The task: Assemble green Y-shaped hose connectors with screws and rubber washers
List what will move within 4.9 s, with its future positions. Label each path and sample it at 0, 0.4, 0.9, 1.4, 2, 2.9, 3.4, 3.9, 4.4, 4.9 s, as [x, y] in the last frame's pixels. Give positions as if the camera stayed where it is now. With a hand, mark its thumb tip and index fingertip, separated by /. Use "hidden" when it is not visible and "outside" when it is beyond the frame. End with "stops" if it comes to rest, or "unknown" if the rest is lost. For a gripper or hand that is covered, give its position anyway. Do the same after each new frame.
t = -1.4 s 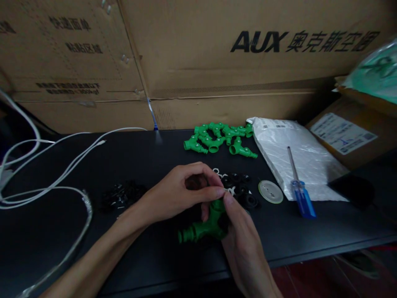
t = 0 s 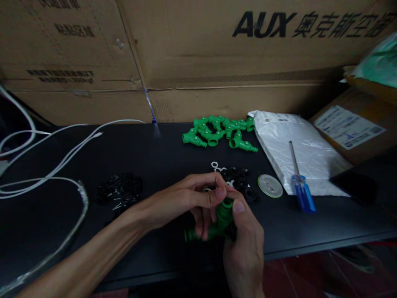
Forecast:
green Y-shaped hose connector: [217, 223] [218, 229] [211, 227] [194, 212] [172, 216] [180, 216] [182, 217] [188, 218] [193, 191] [190, 167]
large white rubber washer: hidden hidden hidden hidden hidden hidden [218, 193] [226, 191] [232, 187] [195, 156]
left hand: [237, 190]/[231, 201] [234, 190]/[229, 204] [236, 196]/[228, 195] [192, 182]/[195, 168] [160, 197]/[170, 181] [171, 196]/[179, 184] [177, 198]/[180, 183] [186, 197]/[185, 184] [190, 170]/[196, 166] [191, 146]/[197, 147]
right hand: [237, 197]/[211, 187] [236, 197]/[208, 212] [242, 193]/[210, 195] [202, 223]/[206, 203] [234, 218]/[228, 189] [209, 205]/[199, 193] [222, 201]/[210, 191] [228, 200]/[226, 195] [233, 196]/[229, 190] [202, 162]/[196, 162]

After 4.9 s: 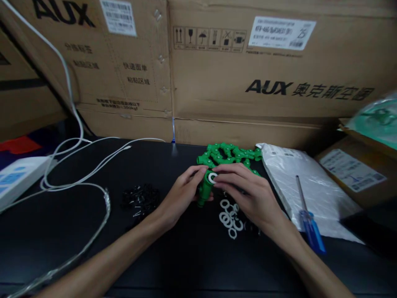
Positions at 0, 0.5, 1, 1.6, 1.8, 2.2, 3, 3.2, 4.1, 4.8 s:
large white rubber washer: [213, 178] [214, 178] [211, 180] [213, 186] [212, 187] [211, 186] [206, 174] [211, 176] hidden hidden
black threaded adapter: hidden hidden hidden hidden hidden hidden hidden [236, 180] [219, 184] [217, 184]
left hand: [209, 169]/[213, 170] [210, 170]/[213, 168] [210, 175]/[215, 169] [214, 189]/[223, 170] [213, 188]/[222, 170] [214, 185]/[223, 170] [203, 166]/[207, 162] [210, 169]/[208, 163] [214, 180]/[212, 167] [212, 179]/[210, 169]
right hand: [218, 184]/[213, 183] [218, 190]/[210, 182] [215, 189]/[212, 182] [216, 191]/[217, 183] [214, 190]/[219, 190] [215, 187]/[221, 191] [235, 197]/[230, 191] [235, 187]/[232, 180] [218, 194]/[218, 180] [222, 192]/[214, 182]

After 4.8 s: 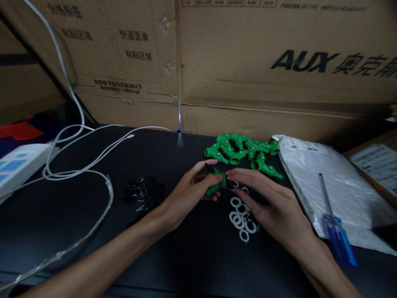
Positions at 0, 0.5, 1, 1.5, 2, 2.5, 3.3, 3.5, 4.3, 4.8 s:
black threaded adapter: [230, 181] [231, 182] [231, 184] [232, 184] [231, 184] [230, 183] [224, 176] [224, 175] [228, 186] [228, 186]
left hand: [224, 175]/[221, 163] [225, 178]/[222, 164] [227, 179]/[225, 166] [226, 176]/[227, 165] [225, 176]/[226, 164] [225, 176]/[226, 164] [216, 167]/[215, 158] [217, 166]/[216, 159] [224, 175]/[225, 165] [224, 175]/[225, 165]
right hand: [235, 190]/[227, 179] [234, 192]/[230, 180] [229, 192]/[230, 187] [245, 184]/[240, 188] [233, 192]/[231, 178] [229, 195]/[228, 177] [242, 183]/[231, 179] [240, 184]/[233, 185] [231, 191]/[233, 188] [231, 184]/[238, 179]

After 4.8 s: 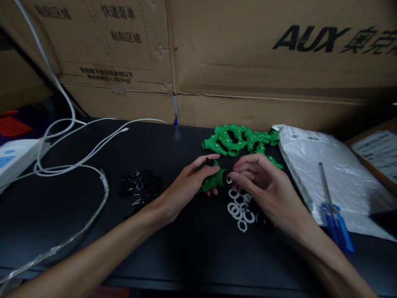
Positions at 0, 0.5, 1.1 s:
green Y-shaped hose connector: [213, 180] [214, 177] [214, 171]
left hand: [221, 166]/[223, 157] [220, 161]/[219, 148] [223, 177]/[217, 151]
right hand: [228, 175]/[236, 170] [227, 180]/[219, 169] [226, 180]/[222, 171]

